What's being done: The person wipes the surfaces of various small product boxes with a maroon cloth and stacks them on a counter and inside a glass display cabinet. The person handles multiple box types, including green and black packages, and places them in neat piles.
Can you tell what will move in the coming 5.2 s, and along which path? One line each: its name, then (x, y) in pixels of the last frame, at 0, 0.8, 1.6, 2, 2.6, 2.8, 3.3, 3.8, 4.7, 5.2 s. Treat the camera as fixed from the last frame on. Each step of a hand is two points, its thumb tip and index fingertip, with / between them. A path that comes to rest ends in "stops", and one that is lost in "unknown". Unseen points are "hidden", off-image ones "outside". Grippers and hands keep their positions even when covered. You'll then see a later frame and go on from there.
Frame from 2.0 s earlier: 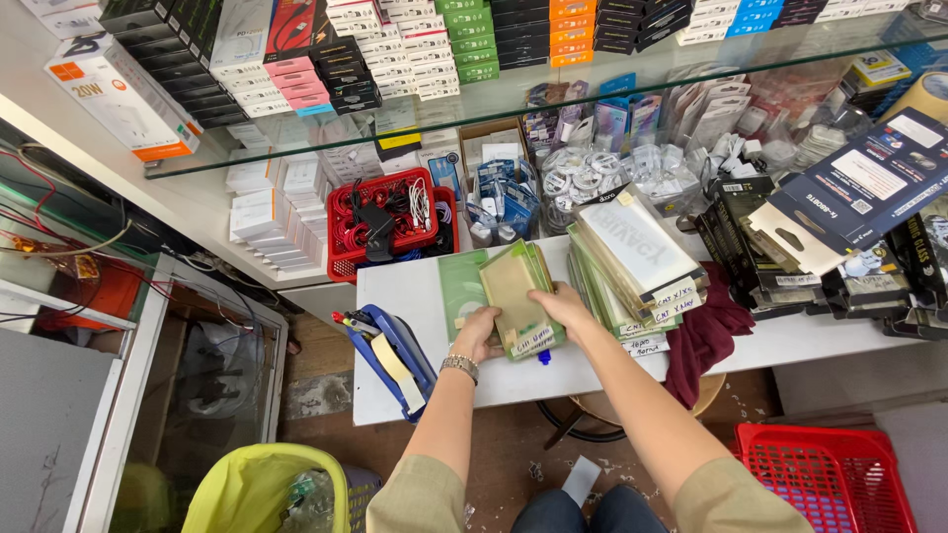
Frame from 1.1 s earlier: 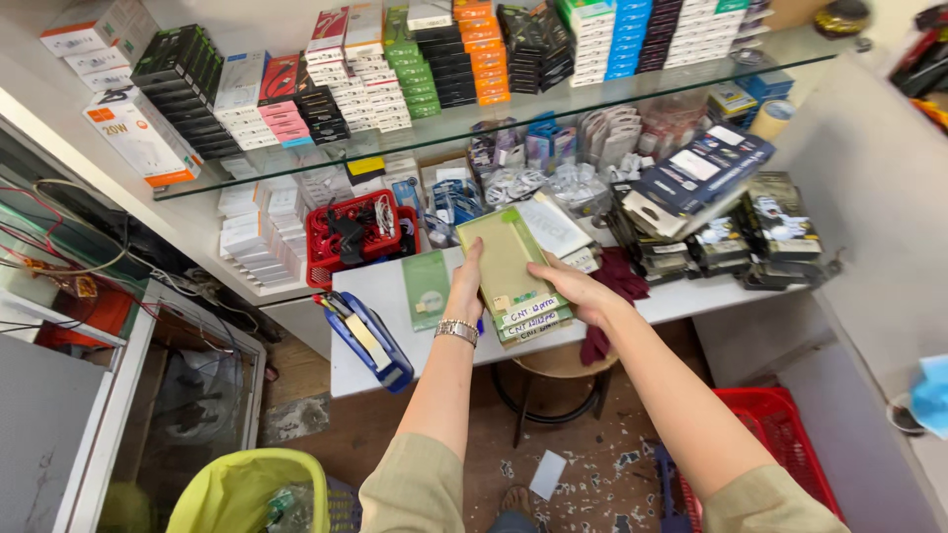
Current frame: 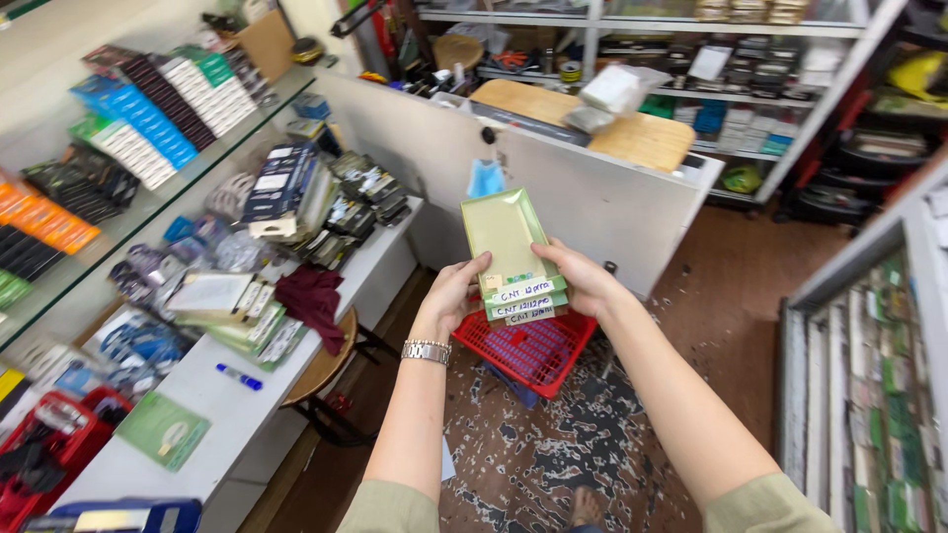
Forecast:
stack of green labelled packs: (512, 255) (826, 187) (824, 80) (827, 41) (831, 1) outside outside (755, 13) outside outside
left hand: (488, 254)/(495, 263) (793, 165)/(789, 190) (796, 68)/(796, 93) (797, 36)/(800, 48) (787, 14)/(788, 20) outside/(788, 7) outside outside outside/(780, 9) (788, 22)/(786, 29)
right hand: (534, 246)/(527, 236) (878, 165)/(833, 183) (858, 72)/(843, 74) (851, 41)/(830, 55) (849, 5)/(830, 17) outside/(823, 8) outside (778, 10)/(766, 23) (805, 3)/(803, 2) (811, 24)/(806, 24)

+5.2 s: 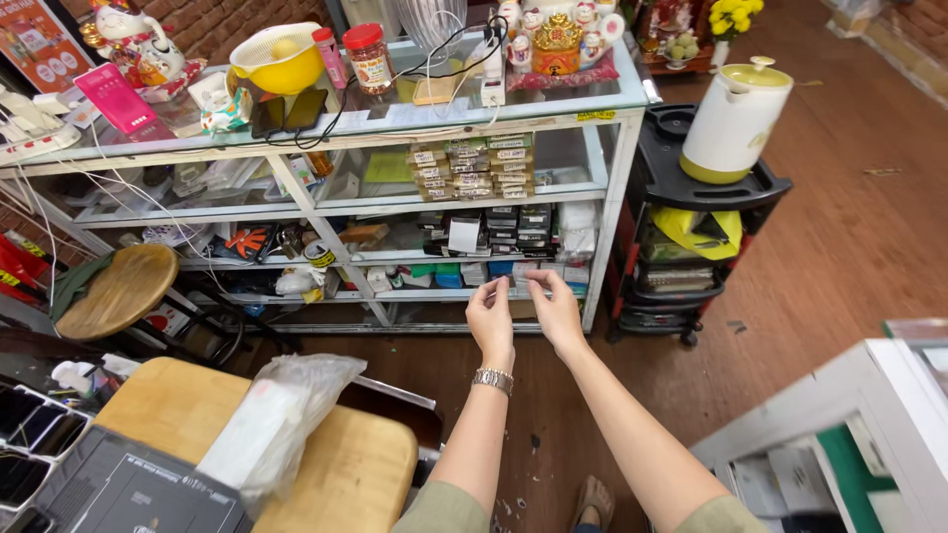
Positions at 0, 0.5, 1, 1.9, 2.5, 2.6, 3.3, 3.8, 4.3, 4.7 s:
left hand: (503, 280)/(506, 282) (468, 412)/(471, 410) outside outside unknown
right hand: (532, 282)/(529, 276) (500, 418)/(496, 405) outside outside outside outside outside outside outside outside

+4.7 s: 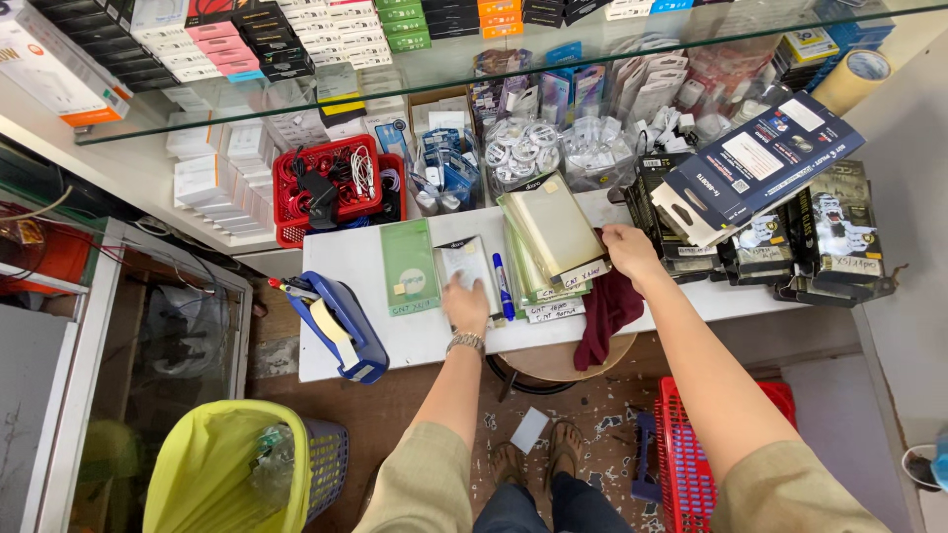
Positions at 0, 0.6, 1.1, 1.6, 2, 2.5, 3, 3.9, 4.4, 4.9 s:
beige pack with black edges: (554, 228) (571, 222) (519, 215) (466, 263) (475, 277) stops
green screen protector pack (Pro label): hidden hidden (552, 248) (552, 248) (553, 221) (575, 207) (569, 232) (595, 221) (592, 223) (573, 220)
left hand: (476, 282)/(459, 274) (531, 238)/(529, 237) (481, 226)/(481, 224) (448, 277)/(437, 271) (494, 254)/(491, 249) (518, 236)/(511, 230) (518, 250)/(507, 247) (526, 245)/(526, 243) (526, 248)/(518, 240) (524, 254)/(519, 241)
right hand: (608, 233)/(606, 229) (596, 225)/(594, 229) (550, 214)/(549, 216) (546, 215)/(545, 219) (587, 235)/(588, 230) (579, 225)/(576, 219) (577, 238)/(576, 240) (582, 226)/(575, 229) (581, 231)/(575, 229) (578, 243)/(577, 235)

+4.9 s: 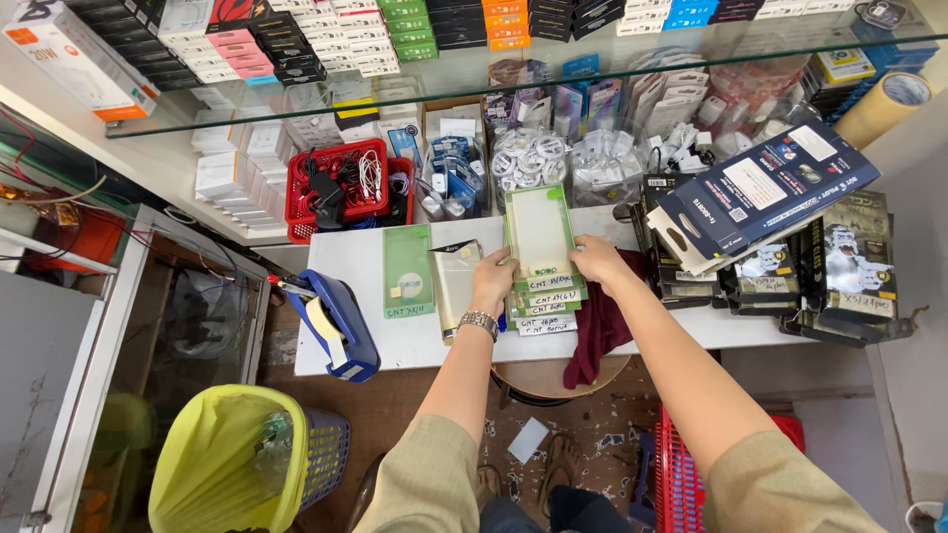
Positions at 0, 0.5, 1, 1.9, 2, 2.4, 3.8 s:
green screen protector pack (Pro label): (541, 240) (449, 232) (433, 270) hidden hidden hidden hidden
green screen protector pack (6.1 label): (551, 296) (551, 296) (548, 248) (467, 257) (461, 268) (463, 275) (458, 297)
left hand: (516, 264)/(513, 250) (476, 254)/(473, 240) (450, 296)/(443, 286) (448, 284)/(442, 270) (441, 292)/(435, 278) (449, 292)/(451, 299) (442, 316)/(453, 309)
right hand: (572, 256)/(573, 247) (533, 243)/(533, 223) (569, 247)/(576, 237) (501, 273)/(500, 257) (493, 281)/(493, 265) (482, 281)/(502, 269) (473, 316)/(512, 295)

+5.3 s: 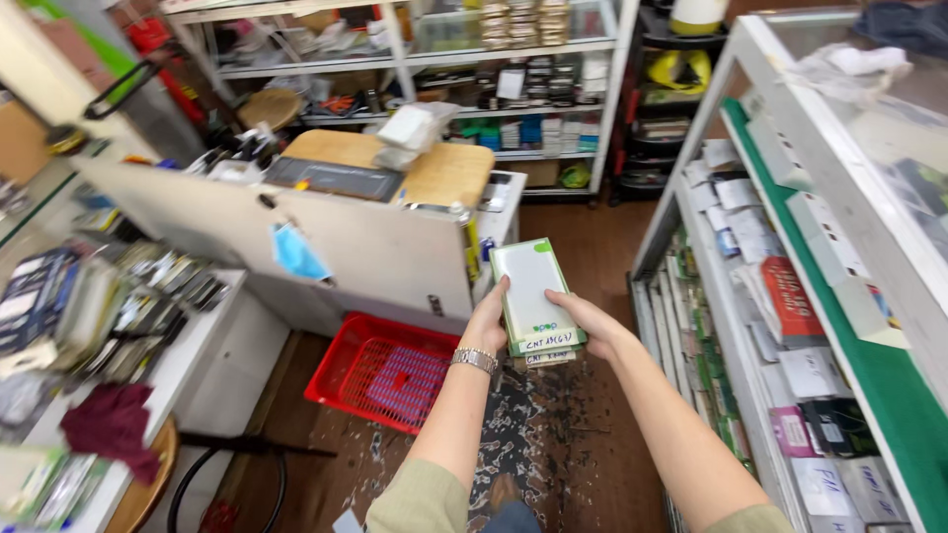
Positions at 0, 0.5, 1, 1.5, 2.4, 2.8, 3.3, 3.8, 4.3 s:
green screen protector pack (6.1 label): (533, 296) (598, 198) (604, 103) (600, 44) (570, 50) (571, 51) (587, 20) stops
left hand: (505, 277)/(522, 281) (566, 181)/(579, 190) (571, 96)/(581, 104) (577, 46)/(581, 56) (544, 67)/(552, 68) (543, 71)/(552, 73) (563, 47)/(564, 47) (577, 47)/(577, 47) (577, 83)/(577, 83)
right hand: (549, 292)/(542, 298) (612, 192)/(598, 205) (615, 94)/(603, 107) (609, 36)/(600, 50) (576, 34)/(580, 40) (580, 29)/(588, 38) (575, 35)/(586, 32) (582, 43)/(588, 42) (583, 81)/(590, 78)

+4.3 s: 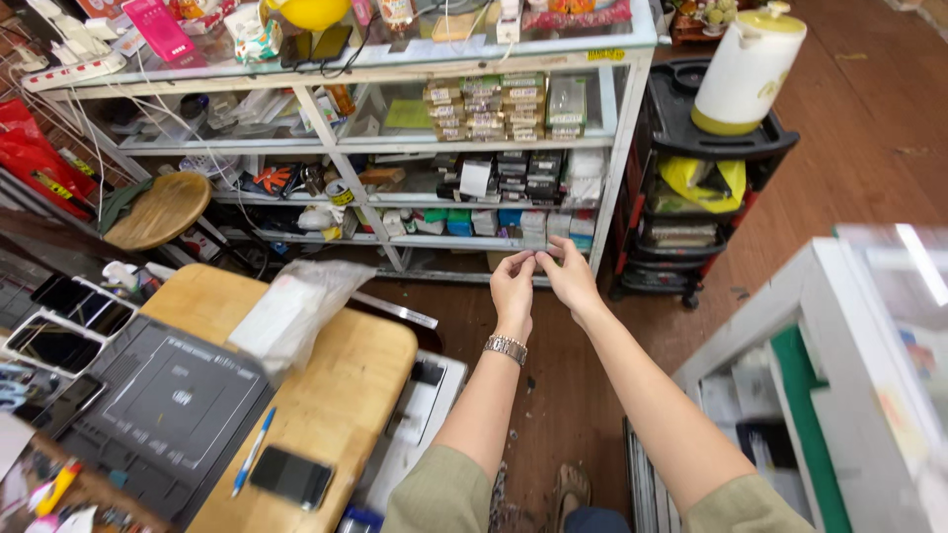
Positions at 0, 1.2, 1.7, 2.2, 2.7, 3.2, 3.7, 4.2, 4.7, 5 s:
left hand: (531, 258)/(533, 254) outside outside outside outside outside outside outside outside outside
right hand: (541, 255)/(554, 239) outside outside outside outside outside outside outside outside outside

